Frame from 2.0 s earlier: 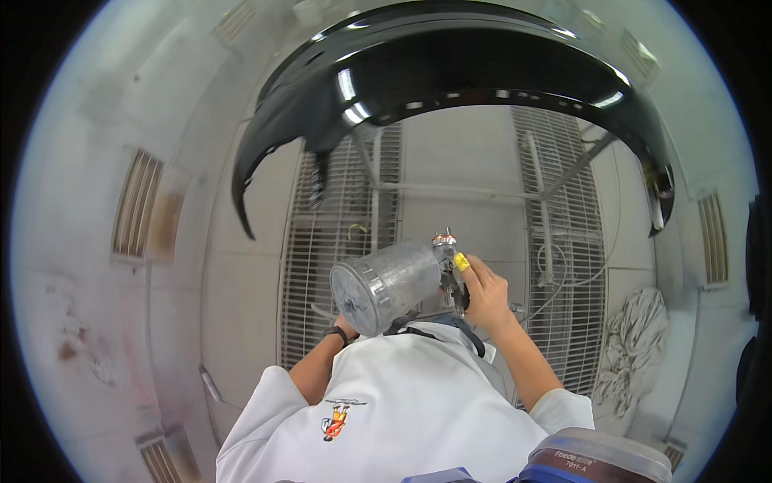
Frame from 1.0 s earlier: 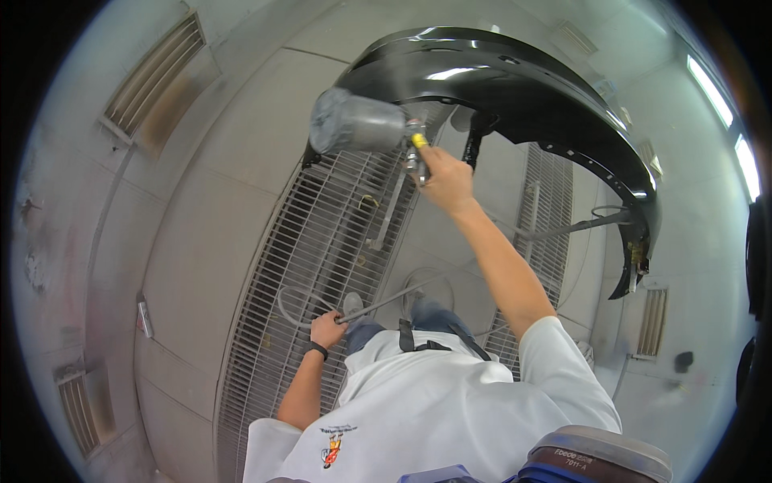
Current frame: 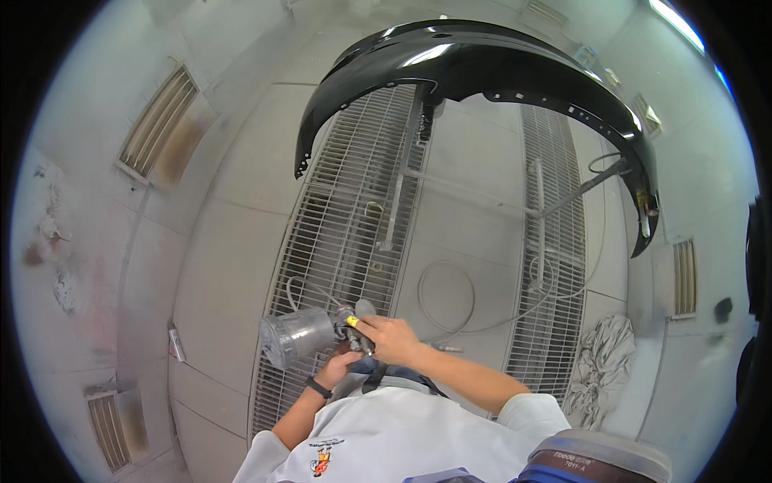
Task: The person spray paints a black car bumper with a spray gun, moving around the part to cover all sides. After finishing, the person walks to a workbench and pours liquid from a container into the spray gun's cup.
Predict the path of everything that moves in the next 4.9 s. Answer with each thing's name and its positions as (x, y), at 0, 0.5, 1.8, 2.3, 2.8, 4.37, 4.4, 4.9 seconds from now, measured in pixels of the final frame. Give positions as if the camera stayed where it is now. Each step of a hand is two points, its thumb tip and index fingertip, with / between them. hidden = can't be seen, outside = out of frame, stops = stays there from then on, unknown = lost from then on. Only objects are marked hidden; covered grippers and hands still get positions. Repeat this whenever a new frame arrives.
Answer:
spray gun with paint cup: (320, 330) (240, 254) (205, 44) (203, 27) (182, 16) (238, 18) stops
round spray gun cup lid: (274, 343) (231, 205) (232, 8) outside outside outside stops
gray air hose: (464, 328) (447, 329) (195, 182) (294, 230) (284, 183) (252, 145) stops
left hand: (359, 354)/(365, 335) (318, 356)/(330, 341) (187, 158)/(186, 156) (218, 119)/(220, 117) (210, 101)/(216, 97) (234, 27)/(239, 36) (235, 28)/(241, 36) (244, 24)/(245, 31)
right hand: (369, 344)/(357, 323) (253, 290)/(258, 265) (186, 64)/(203, 58) (185, 48)/(203, 41) (174, 37)/(177, 36) (226, 43)/(240, 32) (226, 43)/(239, 33) (218, 56)/(231, 53)

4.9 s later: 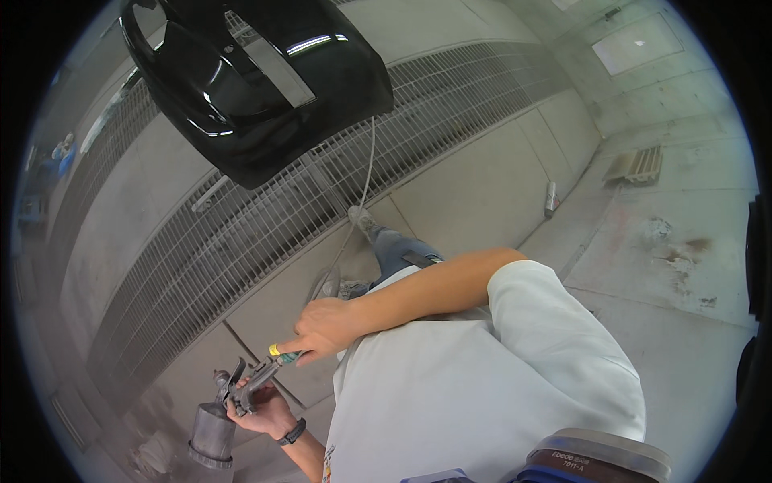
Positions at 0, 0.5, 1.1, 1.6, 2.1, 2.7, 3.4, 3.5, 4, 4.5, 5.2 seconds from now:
spray gun with paint cup: (221, 413) (260, 427) (280, 410) (324, 331) (348, 307) (446, 183) (486, 46) (494, 38) (533, 44) (548, 29) (570, 45)
round spray gun cup lid: (210, 456) (254, 476) (268, 454) (307, 344) (330, 318) (432, 187) (477, 37) (487, 29) (527, 37) (545, 22) (570, 44)
gray air hose: (364, 199) (394, 152) (410, 149) (403, 173) (410, 184) (467, 127) (512, 39) (512, 39) hidden hidden hidden
left hand: (228, 402)/(236, 385) (259, 408)/(264, 388) (292, 380)/(295, 374) (346, 330)/(349, 328) (376, 310)/(377, 309) (464, 194)/(468, 198) (498, 59)/(498, 63) (507, 52)/(506, 55) (542, 54)/(538, 55) (551, 34)/(548, 35) (572, 49)/(569, 49)
right hand: (304, 365)/(280, 349) (311, 345)/(294, 328) (396, 219)/(393, 211) (446, 208)/(443, 200) (467, 179)/(462, 177) (542, 60)/(540, 60) (567, 34)/(563, 34) (571, 55)/(568, 57) (607, 90)/(605, 91) (627, 80)/(626, 85) (667, 77)/(670, 83)

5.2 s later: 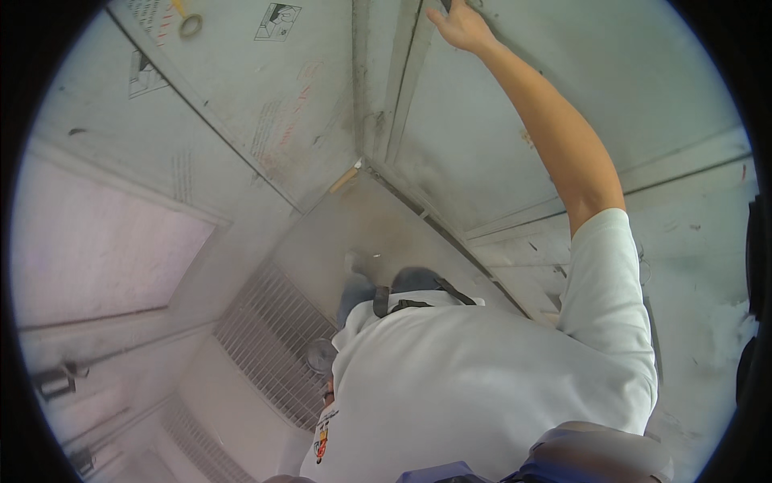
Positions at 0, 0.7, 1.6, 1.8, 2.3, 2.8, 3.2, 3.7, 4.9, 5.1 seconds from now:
spray gun with paint cup: (326, 360) (331, 218) (496, 106) (535, 110) (534, 117) (537, 113) (537, 112) (599, 152) (672, 198) (677, 203)
round spray gun cup lid: (320, 355) (334, 213) (496, 96) (542, 100) (549, 122) (549, 121) (547, 112) (606, 162) (678, 206) (682, 210)
gray spray booth door: (531, 121) (586, 117) (628, 173) (630, 187) (630, 62) (606, 6) (570, 127) (629, 148) hidden hidden
left hand: (346, 370)/(345, 371) (329, 231)/(330, 228) (488, 110)/(486, 110) (520, 112)/(517, 110) (522, 109)/(521, 106) (527, 103)/(528, 98) (529, 102)/(529, 98) (596, 136)/(595, 143) (655, 171)/(654, 173) (664, 176)/(663, 179)
right hand: (430, 4)/(451, 1) outside/(520, 10) (636, 117)/(646, 130) (639, 113)/(644, 124) (601, 50)/(598, 60) (583, 27)/(588, 19) (541, 70)/(552, 50) (582, 130)/(593, 149) (669, 193)/(671, 196) (675, 197)/(676, 199)

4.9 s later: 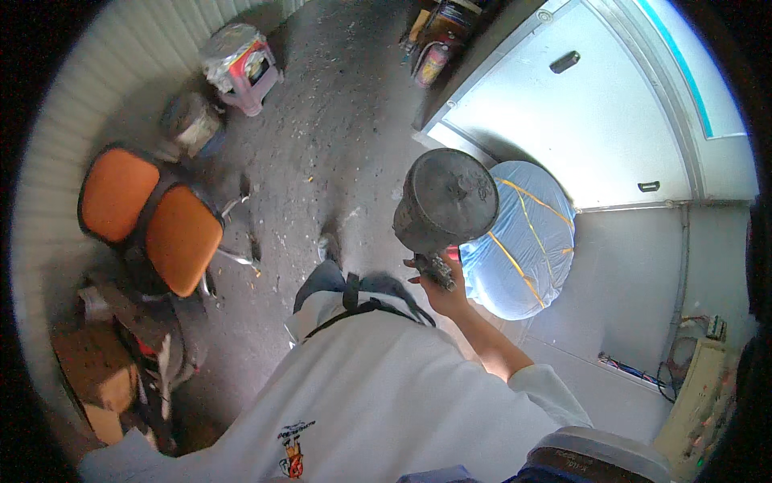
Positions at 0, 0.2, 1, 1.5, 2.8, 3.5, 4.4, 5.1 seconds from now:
spray gun with paint cup: (428, 232) (424, 148) outside outside outside outside outside outside
round spray gun cup lid: (454, 193) (447, 115) outside outside outside outside outside outside
left hand: (341, 312)/(343, 295) (331, 209)/(336, 197) outside outside outside outside outside outside
right hand: (418, 276)/(423, 243) (411, 179)/(414, 162) outside outside outside outside outside outside

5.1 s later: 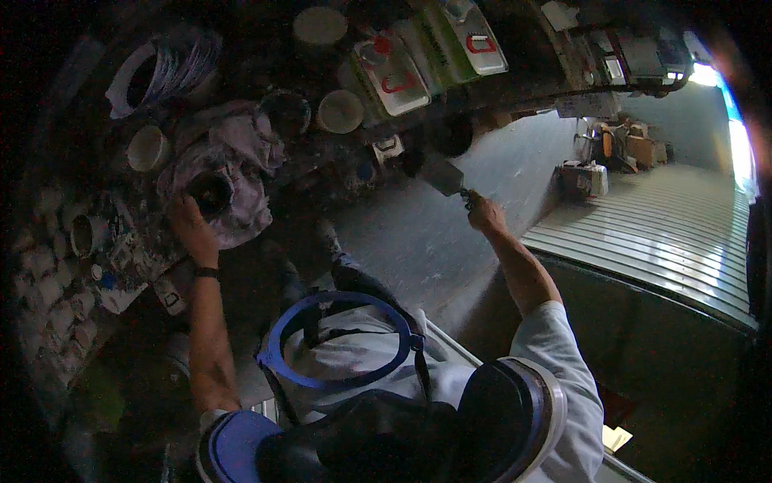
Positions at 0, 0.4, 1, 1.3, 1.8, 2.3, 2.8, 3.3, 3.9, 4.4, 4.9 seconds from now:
spray gun with paint cup: (446, 179) (458, 164) (467, 149) (473, 146) (476, 143) (471, 143) (453, 148) (444, 155) (449, 176) (428, 180) (425, 181)
white paper cup: (340, 112) (340, 112) (340, 112) (340, 112) (340, 112) (340, 112) (340, 112) (340, 112) (335, 109) (350, 128) (446, 137)
left hand: (186, 202)/(180, 192) (213, 253)/(191, 240) (239, 304)/(225, 298) (246, 309)/(234, 304) (253, 307)/(241, 301) (256, 314)/(243, 308) (254, 317)/(238, 309) (309, 235)/(284, 211) (339, 129)/(287, 109) (354, 148)/(305, 113) (423, 172)/(405, 107)
right hand: (475, 208)/(469, 195) (492, 184)/(489, 166) (506, 166)/(499, 137) (510, 160)/(503, 137) (515, 157)/(512, 134) (511, 158)/(504, 133) (482, 157)/(482, 133) (476, 184)/(476, 166) (443, 213)/(446, 196) (436, 205)/(439, 182) (430, 209)/(437, 184)

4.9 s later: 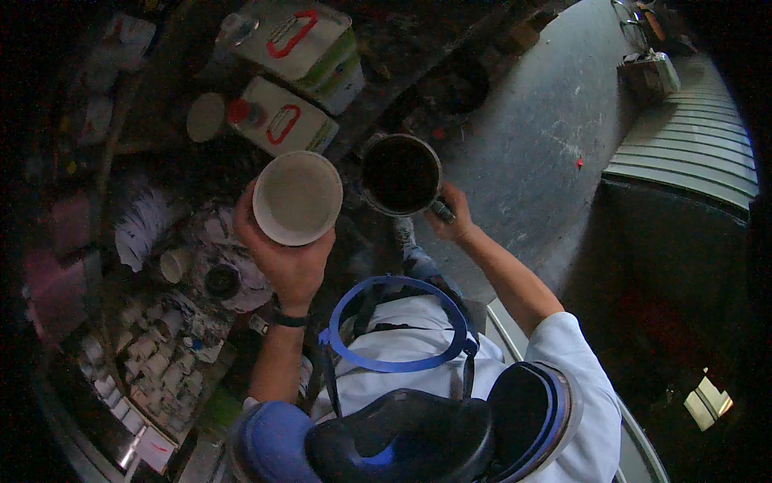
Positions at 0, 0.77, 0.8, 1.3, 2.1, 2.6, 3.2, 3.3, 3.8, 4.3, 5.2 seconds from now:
spray gun with paint cup: (407, 182) (408, 187) (407, 187) (424, 173) (450, 135) (448, 125) (443, 120) (446, 127) (457, 134) (441, 150) (396, 172)
round spray gun cup lid: (222, 281) (222, 281) (222, 281) (222, 281) (222, 281) (222, 281) (222, 281) (222, 281) (220, 277) (216, 303) (357, 172)
white paper cup: (297, 198) (350, 204) (348, 204) (288, 216) (259, 182) (261, 185) (256, 191) stops
left hand: (330, 223)/(250, 192) (354, 213)/(303, 170) (354, 213)/(301, 169) (320, 223)/(246, 205) (295, 173)/(246, 180) (298, 177)/(247, 183) (242, 279)/(201, 297) (241, 275)/(198, 293) (245, 266)/(211, 283) (251, 282)/(196, 282) (378, 156)/(347, 106)
right hand: (426, 210)/(423, 178) (428, 217)/(425, 195) (428, 218)/(425, 192) (436, 213)/(436, 184) (457, 190)/(462, 160) (460, 187)/(463, 154) (462, 185)/(461, 147) (466, 185)/(465, 149) (473, 190)/(472, 156) (463, 195)/(459, 178) (440, 229)/(436, 186)

